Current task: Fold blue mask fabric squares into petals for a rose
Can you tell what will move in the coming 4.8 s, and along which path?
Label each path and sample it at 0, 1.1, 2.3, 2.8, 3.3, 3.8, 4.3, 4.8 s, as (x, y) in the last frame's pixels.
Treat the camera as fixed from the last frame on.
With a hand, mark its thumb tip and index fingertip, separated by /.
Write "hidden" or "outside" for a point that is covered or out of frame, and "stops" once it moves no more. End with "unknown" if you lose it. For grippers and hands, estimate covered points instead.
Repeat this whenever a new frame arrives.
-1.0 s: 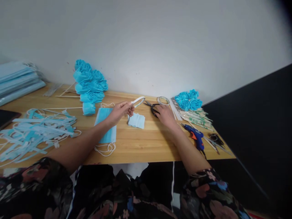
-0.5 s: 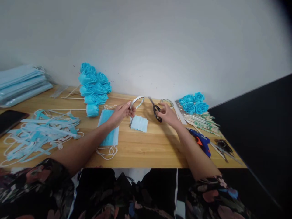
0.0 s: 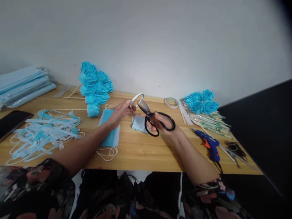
white tape roll: (137, 101) (143, 103) (137, 100) (136, 99) (139, 102) (139, 100) (138, 102) (140, 102)
left hand: (130, 99)/(135, 108) (138, 110)/(140, 113) (134, 104)/(135, 110) (134, 105)/(136, 108) (134, 105)/(131, 113) (134, 104)/(132, 114) (135, 108)/(136, 111) (136, 109)/(136, 112)
right hand: (154, 112)/(140, 118) (151, 113)/(139, 117) (164, 122)/(141, 120) (161, 116)/(142, 116) (159, 117)/(141, 120) (157, 119)/(141, 123) (156, 122)/(141, 125) (152, 119)/(140, 122)

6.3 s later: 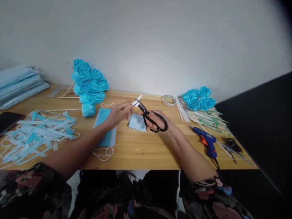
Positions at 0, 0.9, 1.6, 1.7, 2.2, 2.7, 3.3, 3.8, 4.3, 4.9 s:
white tape roll: (137, 100) (135, 100) (141, 105) (141, 105) (142, 104) (142, 105) (134, 100) (137, 101) stops
left hand: (134, 105)/(133, 112) (131, 103)/(129, 110) (136, 111)/(133, 115) (136, 111)/(133, 115) (137, 112)/(135, 114) (135, 110)/(132, 117) (130, 102)/(129, 108) (133, 105)/(132, 112) (135, 107)/(133, 115) (133, 106)/(134, 113)
right hand: (148, 112)/(137, 116) (147, 119)/(137, 122) (147, 117)/(134, 121) (146, 117)/(134, 121) (146, 113)/(136, 120) (146, 114)/(136, 119) (149, 118)/(137, 121) (147, 117)/(137, 122) (146, 116)/(137, 122) (148, 114)/(138, 120)

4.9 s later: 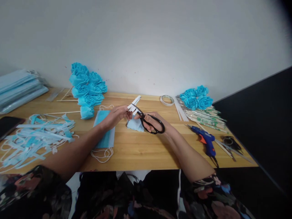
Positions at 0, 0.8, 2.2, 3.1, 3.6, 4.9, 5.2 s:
black-handled scissors: (146, 119) (191, 102) (167, 127) stops
white tape roll: (136, 102) (147, 103) (164, 120) stops
blue mask fabric square: (135, 125) (135, 125) (135, 125) (136, 123) (134, 123) (132, 112) (140, 106)
left hand: (130, 107)/(132, 114) (142, 106)/(139, 110) (130, 116)/(133, 115) (129, 114)/(133, 109) (131, 116)/(134, 112) (130, 116)/(124, 121) (129, 112)/(130, 113)
right hand: (145, 115)/(136, 121) (168, 99)/(167, 84) (166, 121)/(166, 119) (133, 118)/(136, 116) (135, 114)/(138, 117) (140, 109)/(140, 113) (148, 101)/(146, 103)

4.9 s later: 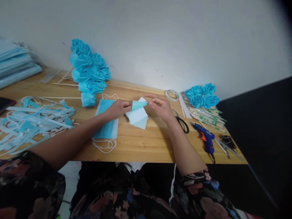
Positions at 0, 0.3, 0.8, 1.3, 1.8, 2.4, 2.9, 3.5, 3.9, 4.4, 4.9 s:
blue mask fabric square: (140, 104) (149, 98) (132, 98) (131, 95) (134, 99) (135, 104) (137, 107) (132, 100) (134, 102) stops
left hand: (134, 108)/(128, 113) (135, 103)/(135, 105) (136, 102)/(137, 104) (134, 98)/(135, 99) (135, 100)/(134, 101) (138, 105)/(134, 109) (139, 109)/(138, 109) (135, 100)/(135, 102) (137, 105)/(136, 104) (137, 104)/(137, 103) (137, 107)/(136, 99)
right hand: (148, 102)/(147, 105) (156, 93)/(153, 95) (140, 107)/(136, 104) (143, 105)/(139, 100) (141, 106)/(137, 107) (140, 106)/(140, 95) (143, 103)/(143, 94) (142, 106)/(138, 103) (141, 106)/(141, 106) stops

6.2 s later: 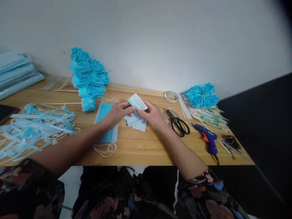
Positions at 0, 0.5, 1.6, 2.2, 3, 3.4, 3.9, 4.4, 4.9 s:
blue mask fabric square: (137, 103) (132, 99) (135, 102) (136, 103) (138, 106) (138, 109) (136, 111) stops
left hand: (136, 107)/(135, 109) (133, 101)/(129, 107) (137, 108)/(135, 113) (134, 105)/(132, 110) (136, 107)/(132, 112) (137, 109)/(132, 115) (135, 109)/(131, 115) (138, 108)/(132, 115) (136, 107)/(132, 112)
right hand: (136, 111)/(135, 103) (141, 109)/(138, 94) (139, 106)/(141, 106) (136, 110)/(135, 103) (136, 111)/(137, 109) (138, 106)/(137, 106) (140, 109)/(137, 109) (141, 111)/(136, 112) (139, 107)/(137, 109)

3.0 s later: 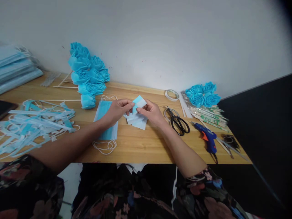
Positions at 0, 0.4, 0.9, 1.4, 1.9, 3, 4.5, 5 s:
blue mask fabric square: (139, 104) (138, 107) (136, 109) (136, 109) (136, 109) (137, 101) (139, 104) (139, 103)

